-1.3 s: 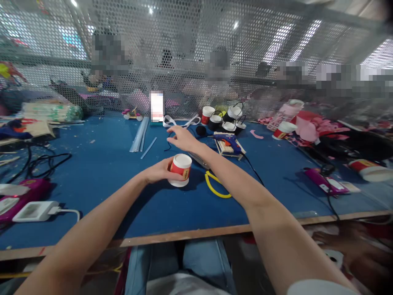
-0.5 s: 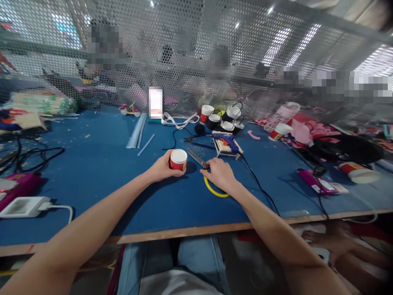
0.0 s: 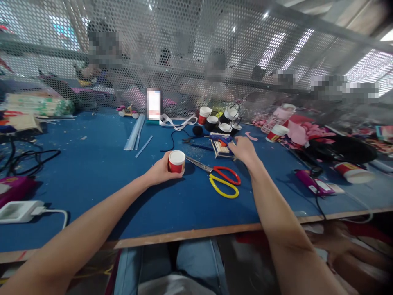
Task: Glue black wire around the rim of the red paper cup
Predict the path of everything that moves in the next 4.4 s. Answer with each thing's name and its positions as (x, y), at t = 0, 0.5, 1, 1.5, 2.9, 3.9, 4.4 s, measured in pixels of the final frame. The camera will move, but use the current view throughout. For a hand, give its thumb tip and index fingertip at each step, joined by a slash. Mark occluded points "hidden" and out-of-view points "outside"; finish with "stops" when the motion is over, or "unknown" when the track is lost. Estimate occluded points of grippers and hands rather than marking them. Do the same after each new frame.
blue hot glue gun: (225, 140) (229, 133) (211, 149) (203, 160) stops
left hand: (182, 176)/(177, 153) (184, 171)/(176, 156) (182, 165)/(175, 153) stops
right hand: (230, 144)/(233, 142) (230, 144)/(236, 139) (205, 160)/(201, 161) (195, 168)/(198, 167) stops

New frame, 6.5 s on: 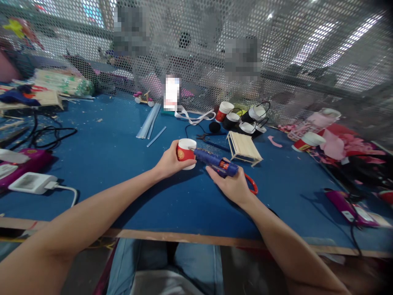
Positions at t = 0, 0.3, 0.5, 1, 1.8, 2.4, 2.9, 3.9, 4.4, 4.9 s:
red paper cup: (187, 153) (187, 153) (187, 153) (186, 152) (190, 155) (195, 160) stops
blue hot glue gun: (218, 162) (218, 163) (218, 162) (220, 161) (231, 149) (228, 145) (250, 135) (251, 146) stops
black wire piece: (187, 131) (187, 131) (187, 131) (187, 131) (187, 131) (187, 131) (188, 138) (208, 137) (204, 158) (198, 164)
left hand: (195, 162)/(186, 144) (196, 162)/(186, 144) (196, 162)/(186, 143) (194, 160)/(185, 143) (195, 166)/(188, 147) (197, 173)/(193, 151) (173, 144)/(174, 142) (208, 130)/(211, 127) (194, 155)/(191, 157) (189, 168)/(188, 163)
right hand: (208, 169)/(212, 168) (207, 170)/(211, 169) (207, 170)/(212, 169) (209, 168)/(213, 169) (224, 158)/(223, 160) (227, 153)/(229, 147) (250, 137)/(253, 145) (214, 137)/(206, 124) (209, 158)/(206, 161) (205, 166)/(203, 169)

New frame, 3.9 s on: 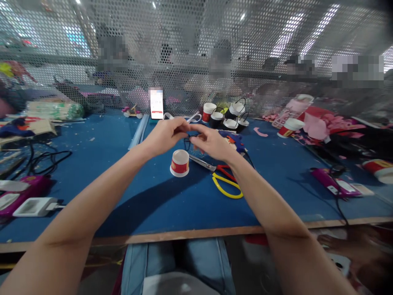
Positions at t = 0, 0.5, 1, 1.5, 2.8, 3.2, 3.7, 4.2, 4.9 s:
black wire piece: (185, 140) (184, 159) (181, 165) (181, 165) (181, 163) stops
left hand: (186, 134)/(189, 131) (179, 158)/(177, 160) (177, 170)/(176, 166) (177, 169)/(178, 167) (175, 165)/(177, 165) (176, 165)/(177, 164) (177, 163)/(177, 163) (176, 162)/(178, 162) (177, 160)/(179, 159)
right hand: (192, 139)/(185, 129) (192, 158)/(191, 161) (191, 166)/(190, 169) (189, 166)/(188, 168) (190, 163)/(189, 164) (190, 163)/(189, 163) (191, 161)/(186, 159) stops

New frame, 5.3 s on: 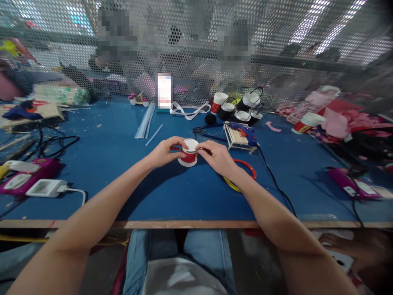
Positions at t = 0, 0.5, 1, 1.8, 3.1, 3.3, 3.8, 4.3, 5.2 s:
red paper cup: (189, 152) (187, 154) (190, 172) (190, 173) (191, 156) (188, 153) (186, 146) (192, 145) (180, 142)
blue hot glue gun: (246, 133) (246, 133) (246, 133) (246, 133) (246, 133) (246, 133) (245, 129) (251, 118) (232, 146)
black wire piece: (192, 152) (192, 152) (192, 158) (192, 160) (198, 146) (196, 142) (201, 147) (206, 147) (193, 145)
left hand: (186, 156)/(187, 149) (187, 152)/(186, 149) (186, 160)/(185, 157) (187, 162)/(185, 159) (187, 158)/(187, 144) (190, 158)/(185, 143) (188, 154)/(182, 137) (192, 150)/(186, 133) (179, 143)/(173, 124)
right hand: (200, 150)/(195, 150) (199, 151)/(195, 151) (199, 159)/(197, 158) (200, 160)/(197, 161) (202, 148)/(203, 149) (202, 148)/(201, 146) (248, 132)/(251, 132) (247, 129)/(251, 126) (219, 155)/(222, 158)

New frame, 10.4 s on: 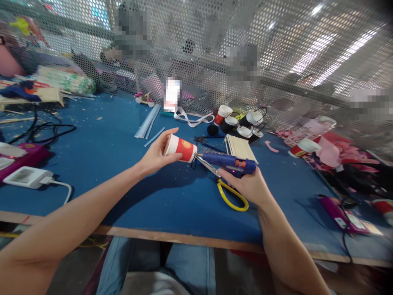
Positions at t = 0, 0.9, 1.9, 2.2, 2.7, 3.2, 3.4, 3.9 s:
red paper cup: (181, 149) (180, 149) (181, 151) (182, 149) (183, 151) (195, 164) (196, 171) (197, 171)
blue hot glue gun: (232, 163) (238, 161) (233, 159) (233, 158) (233, 152) (236, 149) (232, 151) (221, 155)
black wire piece: (194, 160) (194, 155) (195, 157) (195, 155) (198, 154) (206, 155) (201, 165) (200, 176)
left hand: (183, 156)/(180, 130) (180, 150)/(179, 131) (181, 154)/(180, 133) (180, 152)/(181, 133) (181, 154)/(181, 139) (193, 165)/(191, 154) (199, 184)/(200, 162) (200, 188)/(201, 161)
right hand: (218, 169)/(220, 166) (224, 168)/(227, 175) (221, 167)/(223, 174) (221, 165)/(221, 173) (224, 159)/(222, 168) (227, 157)/(222, 157) (223, 159)/(218, 158) (209, 166)/(208, 163)

